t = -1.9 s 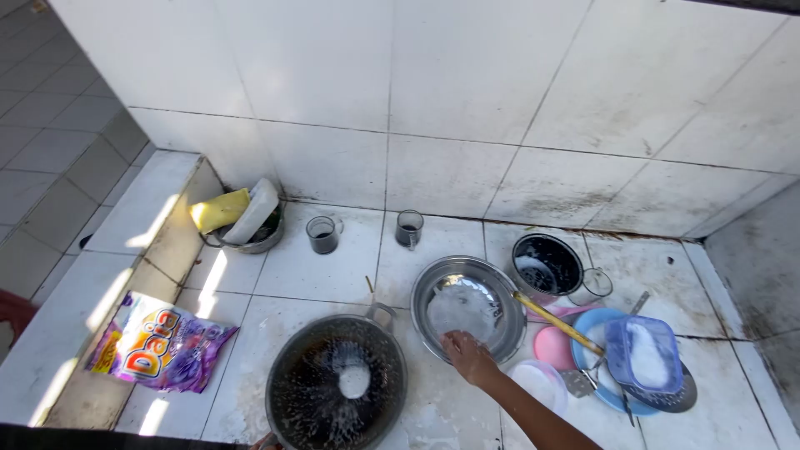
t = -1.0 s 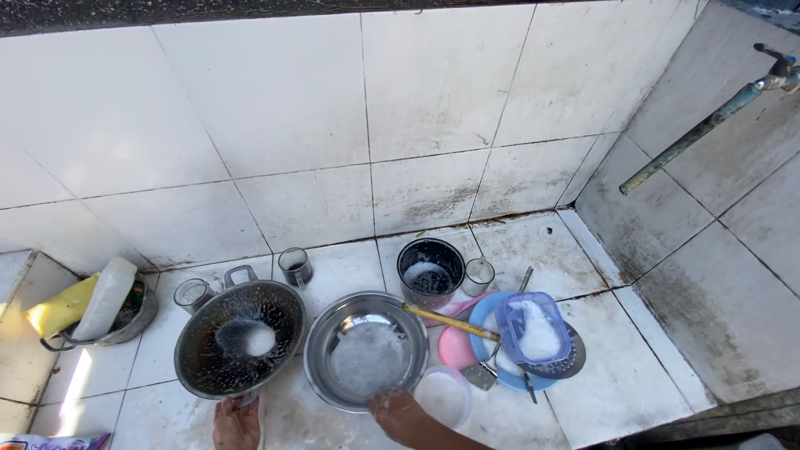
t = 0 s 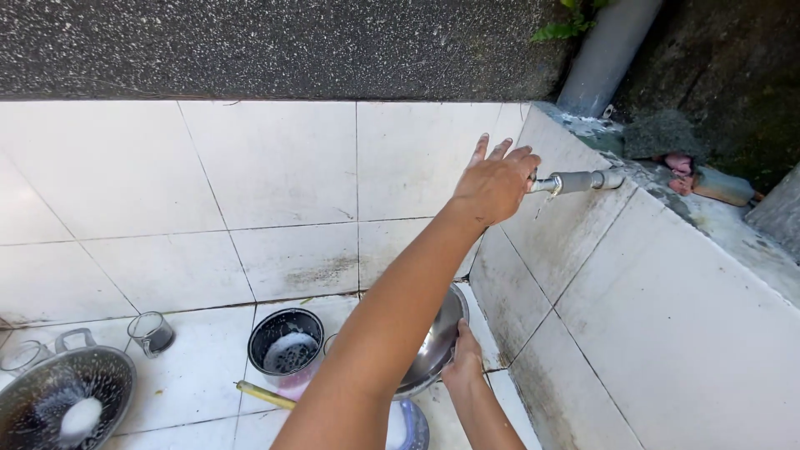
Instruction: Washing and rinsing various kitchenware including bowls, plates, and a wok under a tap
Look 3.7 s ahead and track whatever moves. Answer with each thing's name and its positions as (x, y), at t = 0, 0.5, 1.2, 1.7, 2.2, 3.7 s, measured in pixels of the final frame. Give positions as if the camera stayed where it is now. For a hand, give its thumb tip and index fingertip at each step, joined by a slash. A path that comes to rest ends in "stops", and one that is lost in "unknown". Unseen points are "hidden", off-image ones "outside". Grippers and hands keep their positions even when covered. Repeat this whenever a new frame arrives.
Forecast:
steel bowl: (435, 337) (400, 314) (399, 315) (437, 321) (395, 318) (381, 346)
left hand: (529, 182)/(537, 163) (476, 216)/(477, 204) (427, 291)/(424, 272) (391, 289)/(389, 289) (375, 362)/(355, 323) (356, 388)/(352, 386)
right hand: (459, 313)/(448, 320) (442, 287)/(433, 294) (435, 291)/(418, 298) (488, 300)/(467, 302) (408, 262)/(399, 269) (420, 386)/(417, 386)

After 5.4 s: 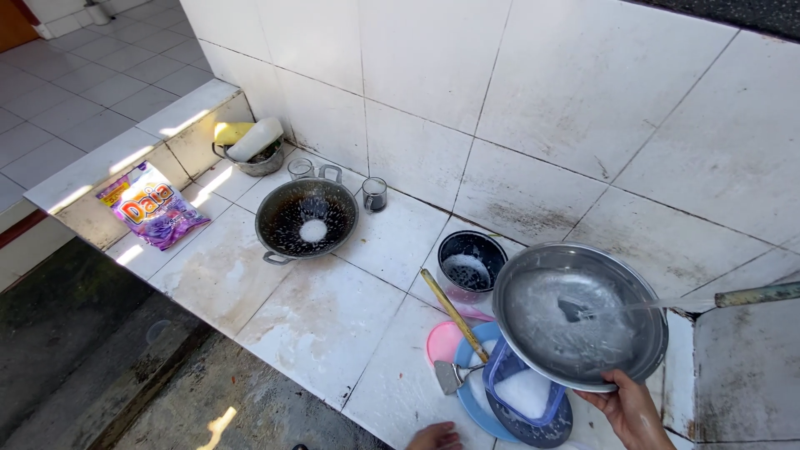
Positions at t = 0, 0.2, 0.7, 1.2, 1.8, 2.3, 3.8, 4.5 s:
steel bowl: (579, 315) (582, 304) (443, 224) (529, 271) (585, 350) (599, 296) (545, 323) (544, 273)
left hand: (459, 436)/(458, 419) (354, 411)/(355, 404) (353, 308)/(358, 303) (444, 272)/(449, 271) (523, 360)/(518, 356) (536, 315)/(530, 294) (501, 362)/(497, 333) (506, 317)/(503, 298)
right hand: (605, 372)/(614, 359) (609, 356)/(601, 349) (481, 254)/(498, 197) (555, 322)/(573, 298) (611, 401)/(631, 393) (616, 360)/(647, 347) (534, 315)/(540, 280) (577, 322)/(569, 317)

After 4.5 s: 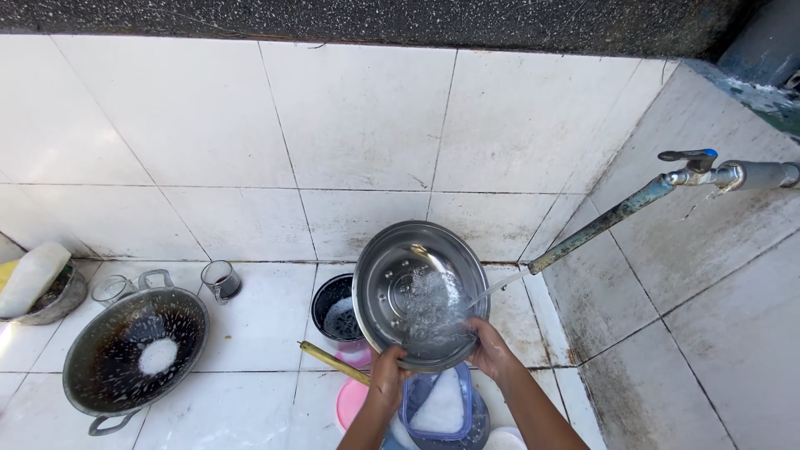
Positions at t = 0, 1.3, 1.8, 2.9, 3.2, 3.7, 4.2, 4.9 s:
steel bowl: (420, 295) (320, 300) (455, 311) (458, 322) (484, 321) (483, 308) (468, 326) (448, 317)
left hand: (403, 356)/(394, 336) (297, 301)/(308, 303) (415, 311)/(425, 304) (409, 264)/(408, 266) (480, 289)/(464, 266) (480, 273)/(459, 263) (443, 345)/(418, 306) (416, 370)/(400, 336)
right hand: (463, 327)/(456, 325) (385, 343)/(361, 287) (494, 345)/(463, 314) (526, 309)/(498, 316) (555, 330)/(525, 329) (525, 281)/(511, 282) (487, 262)/(482, 265) (497, 323)/(529, 302)

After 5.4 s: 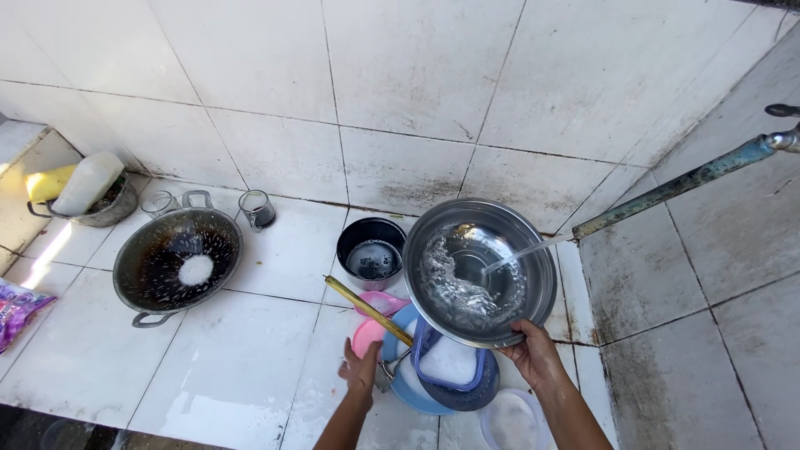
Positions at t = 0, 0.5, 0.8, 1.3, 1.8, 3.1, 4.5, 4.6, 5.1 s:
steel bowl: (480, 271) (493, 279) (499, 276) (491, 279) (497, 284) (341, 259) (251, 341) stops
clear glass mug: (419, 279) (419, 279) (419, 279) (419, 279) (419, 279) hidden (423, 283) (426, 283) (518, 261)
blue plate stacked with container and utensils: (436, 360) (469, 356) (476, 344) stops
left hand: (377, 336)/(346, 337) (422, 350)/(408, 342) (378, 371)/(371, 350) (210, 405)/(168, 415) (389, 335)/(402, 333) (339, 276)/(341, 275) (323, 361)/(314, 341) (351, 356)/(351, 337) (517, 293)/(504, 241)
right hand: (512, 325)/(506, 317) (523, 334)/(518, 324) (525, 329)/(524, 318) (510, 319)/(506, 318) (524, 333)/(522, 327) (386, 312)/(403, 255) (423, 297)/(426, 295) (425, 294)/(428, 294) (523, 277)/(526, 270)

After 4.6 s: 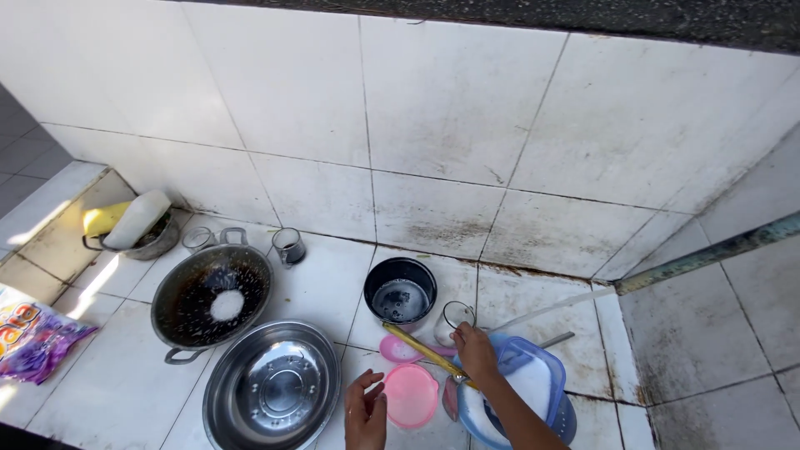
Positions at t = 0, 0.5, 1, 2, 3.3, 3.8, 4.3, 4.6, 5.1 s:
clear glass mug: (455, 321) (557, 305) (561, 310) (570, 295) (550, 291) (561, 296) (567, 295) (574, 282) (391, 294)
left hand: (378, 396)/(379, 376) (556, 340)/(540, 283) (573, 323)/(572, 288) (502, 313)/(514, 321) (576, 295)/(569, 282) (529, 288)/(550, 305) (574, 274)/(543, 272) (586, 302)/(572, 264) (398, 313)/(383, 281)
right hand: (454, 333)/(457, 332) (562, 322)/(565, 315) (574, 290)/(548, 285) (539, 302)/(581, 290) (548, 271)/(568, 283) (529, 299)/(578, 286) (582, 281)/(569, 280) (588, 277)/(554, 284) (398, 296)/(391, 303)

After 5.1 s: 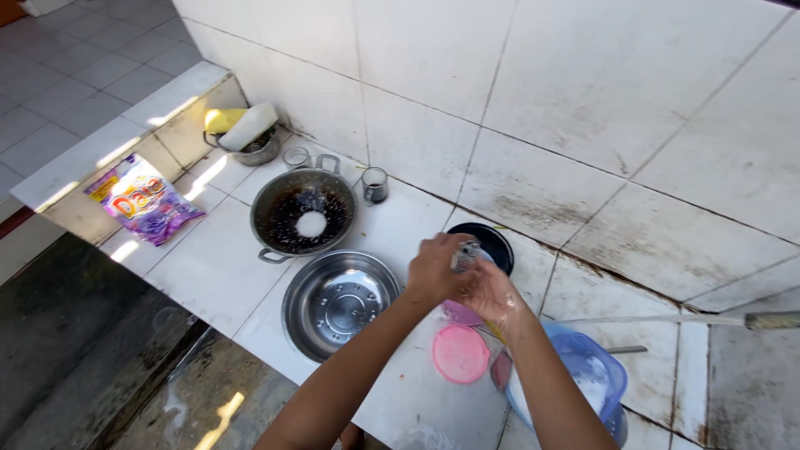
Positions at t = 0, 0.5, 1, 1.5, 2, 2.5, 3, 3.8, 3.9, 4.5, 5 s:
clear glass mug: (466, 257) (351, 322) (348, 315) (344, 322) (344, 322) (344, 322) (344, 322) (344, 322) (344, 322) hidden hidden
round pink lid: (460, 354) (460, 354) (453, 357) (445, 389) (617, 310) (684, 329) (641, 326) (677, 320) (665, 315) (425, 258) (317, 306)
left hand: (475, 276)/(467, 243) (335, 304)/(324, 325) (362, 313)/(354, 300) (428, 384)/(412, 373) (632, 359)/(627, 322) (687, 303)/(682, 287) (657, 287)/(687, 310) (743, 341)/(701, 304) (712, 345)/(694, 304) (412, 269)/(417, 257) (379, 299)/(371, 287)
right hand: (473, 260)/(463, 266) (413, 334)/(424, 322) (444, 388)/(439, 376) (428, 440)/(439, 406) (495, 434)/(505, 419) (699, 305)/(663, 304) (661, 283)/(662, 294) (711, 294)/(653, 293) (712, 297)/(654, 289) (445, 334)/(452, 329) (461, 331)/(464, 329)

